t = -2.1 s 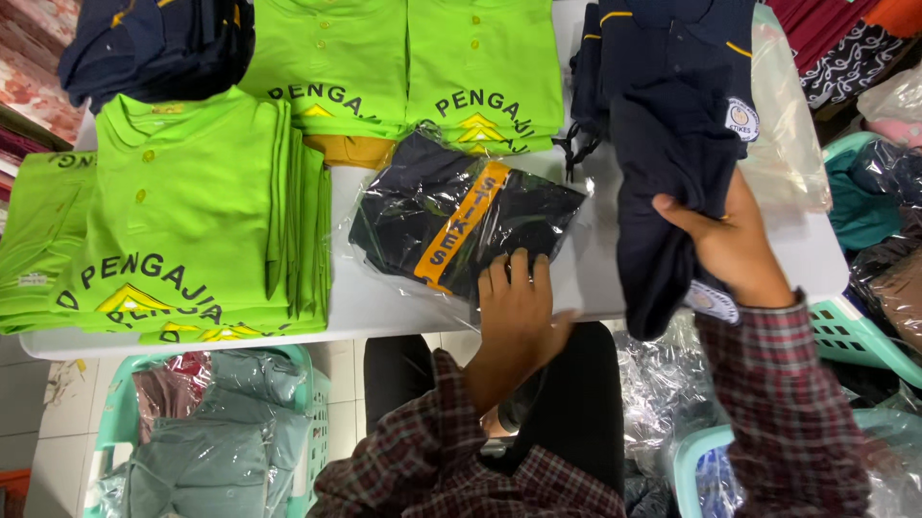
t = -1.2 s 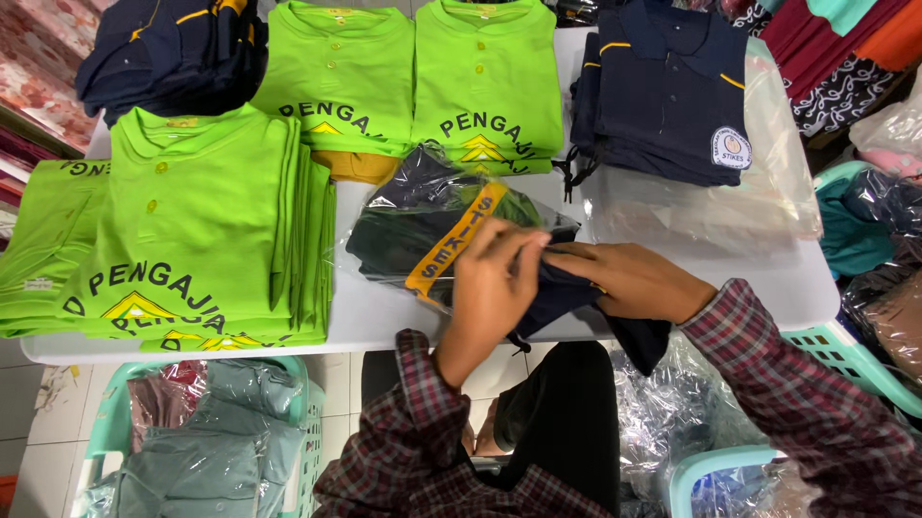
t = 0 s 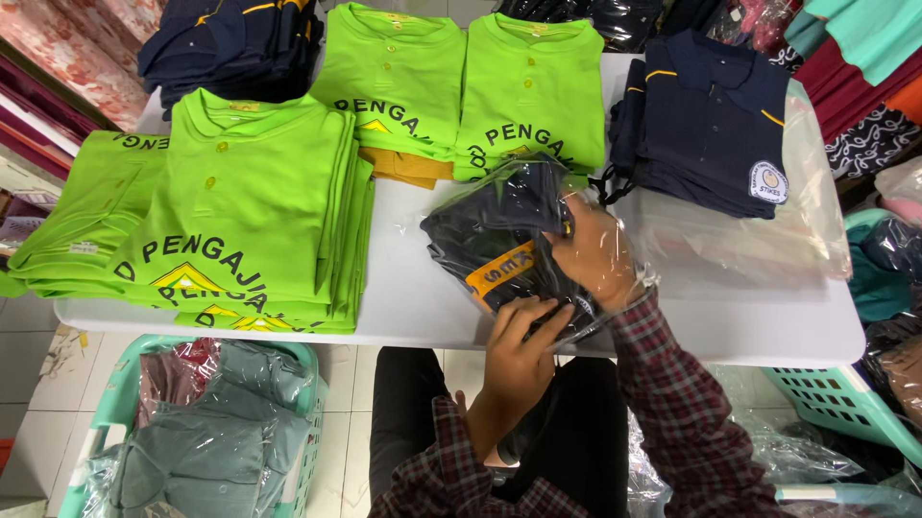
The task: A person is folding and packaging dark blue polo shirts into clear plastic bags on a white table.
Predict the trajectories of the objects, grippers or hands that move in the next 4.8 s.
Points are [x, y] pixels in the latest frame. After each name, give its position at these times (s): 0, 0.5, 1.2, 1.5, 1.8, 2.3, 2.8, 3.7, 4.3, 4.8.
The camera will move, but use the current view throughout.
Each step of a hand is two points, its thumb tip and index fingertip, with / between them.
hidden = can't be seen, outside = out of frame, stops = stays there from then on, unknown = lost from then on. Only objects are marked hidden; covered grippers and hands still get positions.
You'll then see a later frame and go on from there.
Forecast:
navy polo shirt with white badge: [536, 230] [539, 248] [556, 265] [562, 268] [563, 269] [570, 272] [575, 264] [559, 269] [558, 272] [561, 277]
clear plastic bag holding navy garment with orange stripe: [519, 252] [528, 253] [537, 263] [540, 267] [542, 267] [551, 267] [555, 264] [543, 267] [547, 266] [553, 272]
left hand: [552, 331]/[573, 316] [565, 337]/[523, 266] [547, 344]/[554, 344] [563, 349]/[563, 347] [560, 348]/[559, 346] [525, 337]/[537, 339] [560, 361]/[560, 357] [544, 365]/[552, 360] [539, 366]/[531, 352] [533, 373]/[537, 367]
right hand: [542, 237]/[554, 204] [524, 246]/[524, 225] [549, 277]/[582, 273] [566, 295]/[580, 262] [582, 279]/[570, 258] [605, 315]/[583, 307] [565, 326]/[571, 273] [499, 294]/[515, 212] [535, 375]/[526, 298] [582, 371]/[537, 312]

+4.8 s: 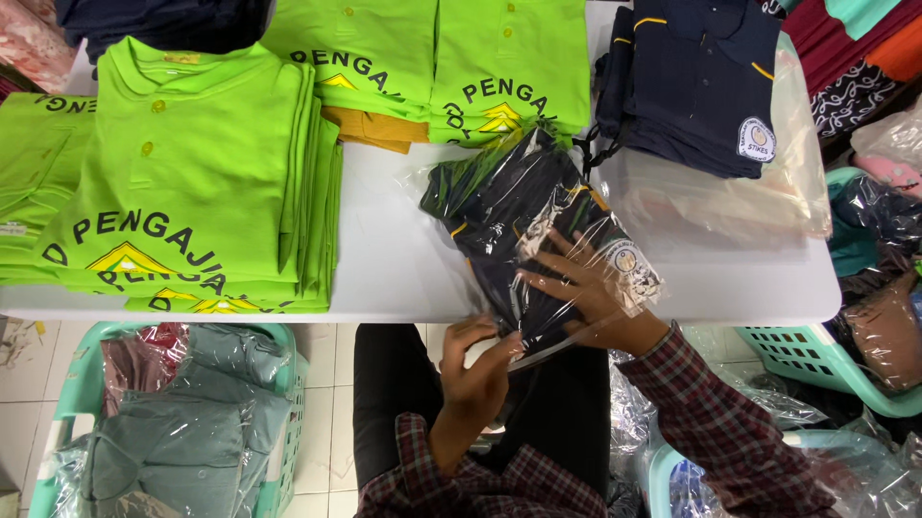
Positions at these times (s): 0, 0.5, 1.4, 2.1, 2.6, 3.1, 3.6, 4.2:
navy polo shirt with white badge: [545, 248] [528, 248] [530, 241] [526, 236] [520, 231] stops
clear plastic bag holding navy garment with orange stripe: [536, 242] [524, 240] [526, 233] [523, 231] [519, 228] stops
left hand: [517, 348]/[521, 342] [521, 338]/[467, 304] [498, 338]/[470, 306] [474, 344]/[479, 330] [482, 350]/[488, 344] [467, 342]/[474, 329] [477, 345]/[475, 325] [514, 189]/[511, 164]
right hand: [567, 345]/[520, 285] [568, 329]/[533, 278] [491, 312]/[471, 260] [455, 259]/[468, 197] [445, 236]/[434, 189] [485, 342]/[471, 263] [480, 327]/[470, 259] [483, 280]/[483, 238]

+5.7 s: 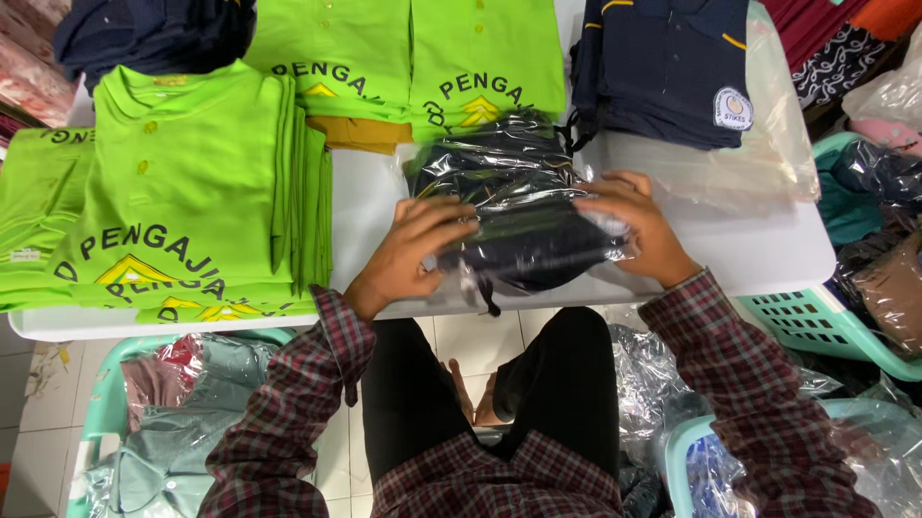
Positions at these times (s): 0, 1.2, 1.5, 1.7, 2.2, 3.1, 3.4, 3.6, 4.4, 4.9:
clear plastic bag holding navy garment with orange stripe: [511, 209] [501, 163] [500, 164] [498, 163] [508, 170] [515, 163] [514, 160] [513, 163] [502, 174] [495, 227]
left hand: [452, 271]/[477, 233] [363, 80]/[374, 81] [372, 66]/[369, 57] [349, 79]/[329, 22] [450, 153]/[443, 100] [459, 152]/[445, 92] [444, 157]/[420, 123] [445, 171]/[424, 130] [415, 84]/[414, 72] [404, 126]/[409, 128]
right hand: [588, 250]/[578, 211] [631, 64]/[629, 53] [640, 49]/[633, 55] [643, 39]/[632, 47] [638, 49]/[626, 62] [665, 45]/[641, 66] [666, 32]/[637, 59] [664, 31]/[635, 59] [621, 25]/[595, 40] [543, 111]/[545, 118]

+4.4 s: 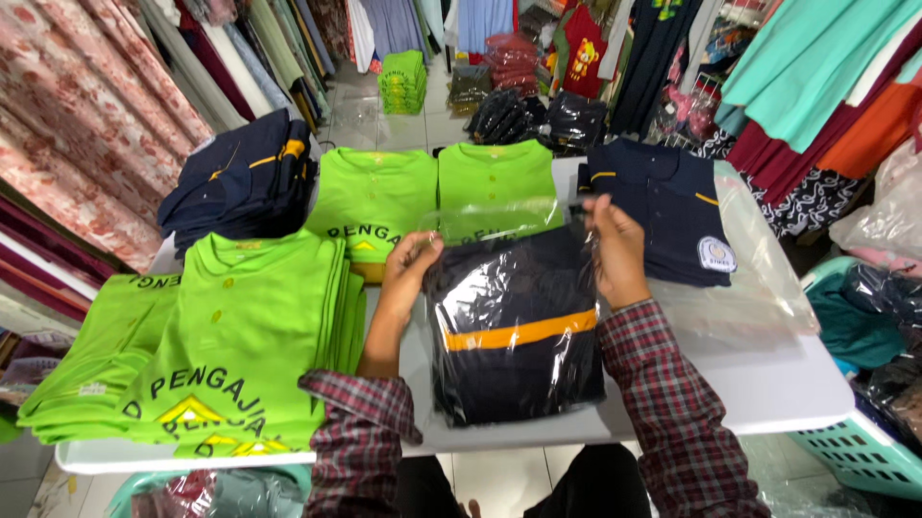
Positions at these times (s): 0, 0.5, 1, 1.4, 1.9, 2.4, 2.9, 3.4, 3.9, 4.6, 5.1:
clear plastic bag holding navy garment with orange stripe: [514, 317] [510, 361] [507, 369] [508, 369] [515, 372] [513, 375] [514, 372] [515, 376] [523, 372] [511, 372] [509, 373]
left hand: [440, 247]/[439, 236] [429, 272]/[433, 274] [426, 280]/[425, 280] [420, 281]/[393, 277] [569, 273]/[568, 266] [573, 276]/[572, 273] [571, 274]/[569, 273] [548, 260]/[550, 259] [523, 265]/[528, 260] [474, 249]/[476, 249] [463, 283]/[459, 284]
right hand: [604, 202]/[586, 211] [548, 258]/[551, 263] [572, 274]/[571, 272] [567, 278]/[566, 276] [567, 275]/[570, 271] [568, 277]/[565, 272] [571, 279]/[564, 273] [570, 277]/[566, 273] [577, 275]/[572, 273] stops

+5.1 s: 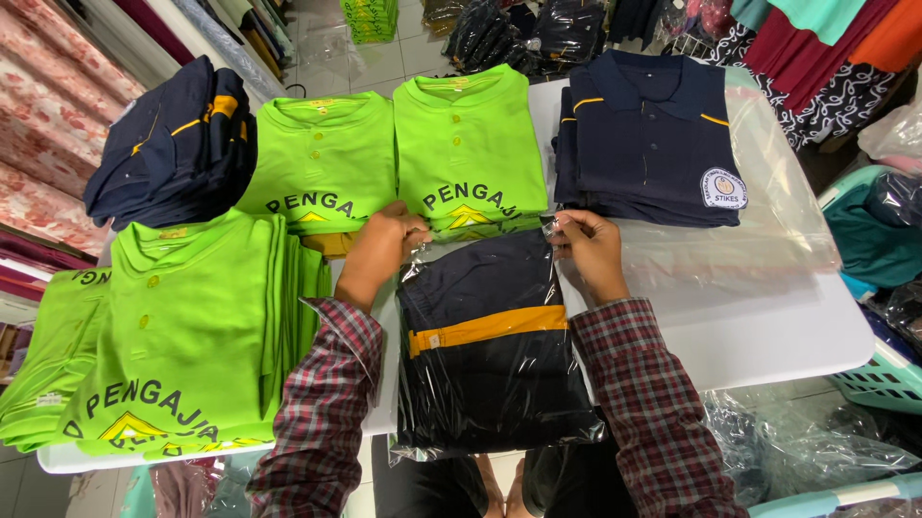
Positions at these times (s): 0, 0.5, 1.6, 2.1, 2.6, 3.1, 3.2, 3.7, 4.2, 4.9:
left hand: [431, 243]/[428, 243] [351, 208]/[355, 208] [350, 293]/[338, 297] [398, 255]/[393, 248] [386, 242]/[386, 242] [485, 303]/[467, 267] [485, 306]/[467, 268] [489, 316]/[472, 277] [489, 318]/[445, 273] [393, 243]/[376, 231]
right hand: [562, 221]/[556, 216] [562, 219]/[557, 216] [561, 217]/[557, 213] [544, 226]/[550, 224] [548, 223]/[555, 221] [477, 235]/[466, 231] [470, 236]/[461, 235] [429, 242]/[419, 238] [410, 232]/[427, 240] [419, 232]/[417, 229]

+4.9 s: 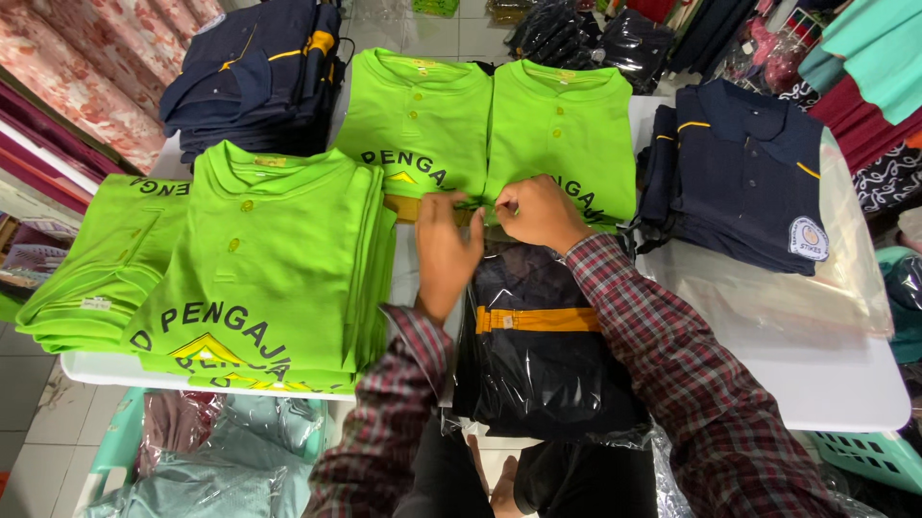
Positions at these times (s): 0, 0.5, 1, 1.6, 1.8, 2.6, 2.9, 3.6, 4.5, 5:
left hand: [480, 220]/[466, 204] [507, 251]/[499, 251] [489, 236]/[481, 228] [469, 229]/[469, 228] [462, 232]/[469, 230] [464, 236]/[471, 235] [461, 237]/[468, 232] [460, 237]/[468, 232] [464, 221]/[470, 231] [466, 227]/[470, 227]
right hand: [501, 214]/[497, 211] [503, 213]/[499, 211] [508, 211]/[499, 213] [629, 237]/[639, 242] [619, 235]/[621, 242] [646, 248]/[640, 244] [650, 242]/[650, 239] [649, 241]/[648, 242] [643, 213]/[625, 232] [644, 221]/[636, 216]

